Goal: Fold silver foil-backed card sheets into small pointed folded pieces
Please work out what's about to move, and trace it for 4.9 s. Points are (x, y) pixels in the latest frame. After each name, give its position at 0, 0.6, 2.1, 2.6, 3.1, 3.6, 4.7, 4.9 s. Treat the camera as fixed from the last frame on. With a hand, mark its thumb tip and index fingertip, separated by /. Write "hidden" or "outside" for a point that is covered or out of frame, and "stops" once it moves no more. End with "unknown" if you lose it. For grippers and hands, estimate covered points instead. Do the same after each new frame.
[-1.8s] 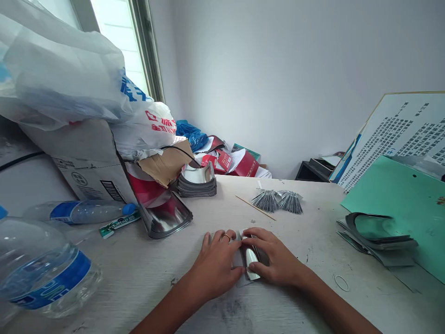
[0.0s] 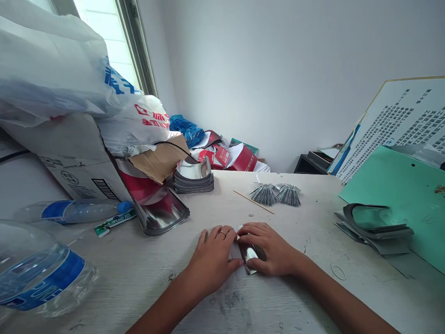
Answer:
left hand: (239, 261)/(238, 244) (238, 261)/(239, 242) (235, 268)/(249, 255) (236, 269)/(249, 257) (236, 268)/(244, 256) (236, 268)/(241, 256) (237, 268)/(240, 264) (237, 268)/(242, 266)
right hand: (246, 267)/(237, 247) (248, 268)/(237, 247) (313, 201)/(314, 176) (252, 248)/(246, 248) (252, 255)/(248, 253) (255, 255)/(248, 254) stops

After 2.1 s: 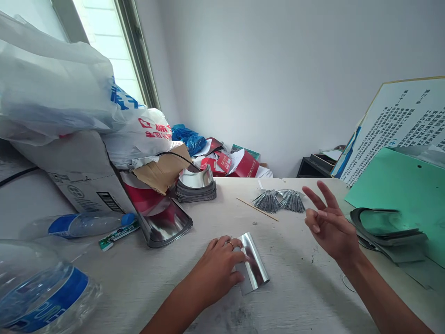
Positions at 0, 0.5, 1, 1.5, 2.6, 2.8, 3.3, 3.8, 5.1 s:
left hand: (241, 279)/(255, 265) (242, 280)/(255, 267) (242, 279)/(251, 265) (242, 278)/(247, 265) (244, 279)/(247, 274) (243, 278)/(249, 276) (252, 270)/(249, 270) (254, 269)/(252, 268) (253, 268)/(249, 264)
right hand: (319, 207)/(319, 181) (258, 257)/(252, 258) (259, 265)/(254, 262) (261, 264)/(254, 264) (261, 265)/(254, 266) (259, 265)/(254, 267) (259, 265)/(253, 266) (259, 264)/(252, 265) (260, 257)/(257, 259)

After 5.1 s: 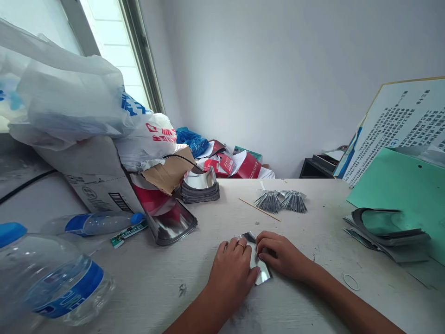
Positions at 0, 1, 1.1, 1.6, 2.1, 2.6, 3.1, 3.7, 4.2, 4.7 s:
left hand: (257, 267)/(253, 263) (257, 275)/(254, 247) (257, 276)/(254, 248) (259, 281)/(254, 249) (261, 282)/(253, 252) (262, 283)/(253, 254) (263, 287)/(258, 254) (260, 288)/(255, 267) (254, 271)/(257, 260) (256, 269)/(257, 263)
right hand: (264, 256)/(261, 258) (264, 262)/(257, 254) (264, 262)/(256, 252) (270, 276)/(254, 241) (265, 258)/(257, 247) (264, 256)/(260, 248) (263, 248)/(259, 251) (268, 258)/(260, 254) (267, 262)/(259, 254) (265, 256)/(260, 254)

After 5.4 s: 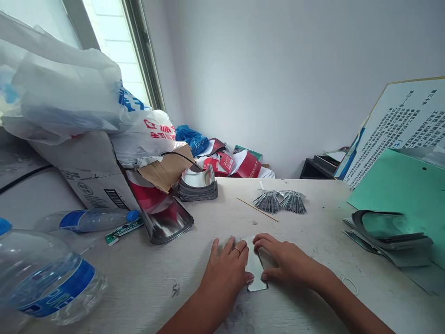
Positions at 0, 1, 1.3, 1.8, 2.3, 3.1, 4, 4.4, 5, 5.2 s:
silver foil-backed card sheet: (254, 264) (253, 265) (252, 265) (252, 265) (250, 258) (252, 267) (253, 280) (252, 282) (254, 277) (252, 276)
right hand: (265, 279)/(256, 254) (267, 290)/(253, 246) (266, 293)/(252, 245) (258, 268)/(250, 247) (259, 252)/(256, 241) (261, 269)/(255, 256) (265, 275)/(261, 256) (265, 267)/(259, 253) (263, 263)/(259, 255) (259, 255)/(259, 253)

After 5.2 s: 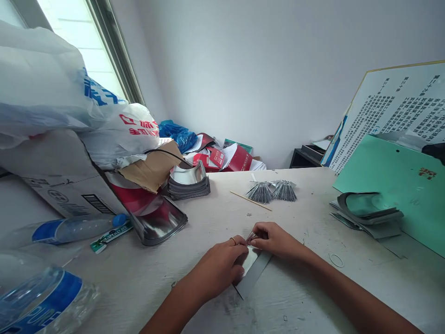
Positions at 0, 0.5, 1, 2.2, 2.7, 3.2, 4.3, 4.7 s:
silver foil-backed card sheet: (250, 265) (248, 264) (242, 255) (248, 250) (247, 252) stops
left hand: (236, 275)/(244, 272) (236, 268)/(239, 269) (233, 254)/(240, 256) (235, 255)/(241, 258) (236, 254)/(241, 258) (239, 258)/(246, 247) (237, 256)/(251, 248) (238, 257)/(252, 248)
right hand: (255, 246)/(254, 244) (256, 245)/(252, 244) (258, 241)/(255, 244) (264, 237)/(262, 239) (261, 238)/(259, 244) (256, 242)/(259, 250) (263, 241)/(262, 249) (263, 243)/(261, 250)

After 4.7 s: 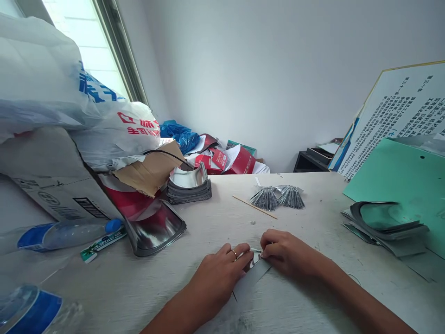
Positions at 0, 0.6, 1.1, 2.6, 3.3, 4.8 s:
left hand: (240, 272)/(257, 262) (237, 272)/(255, 265) (236, 271)/(258, 262) (239, 274)/(253, 272) (238, 275)/(245, 271) (233, 283)/(247, 274)
right hand: (269, 256)/(267, 265) (270, 259)/(264, 267) (269, 259)/(256, 257) (277, 255)/(261, 260) (272, 250)/(264, 254) (261, 250)/(249, 252)

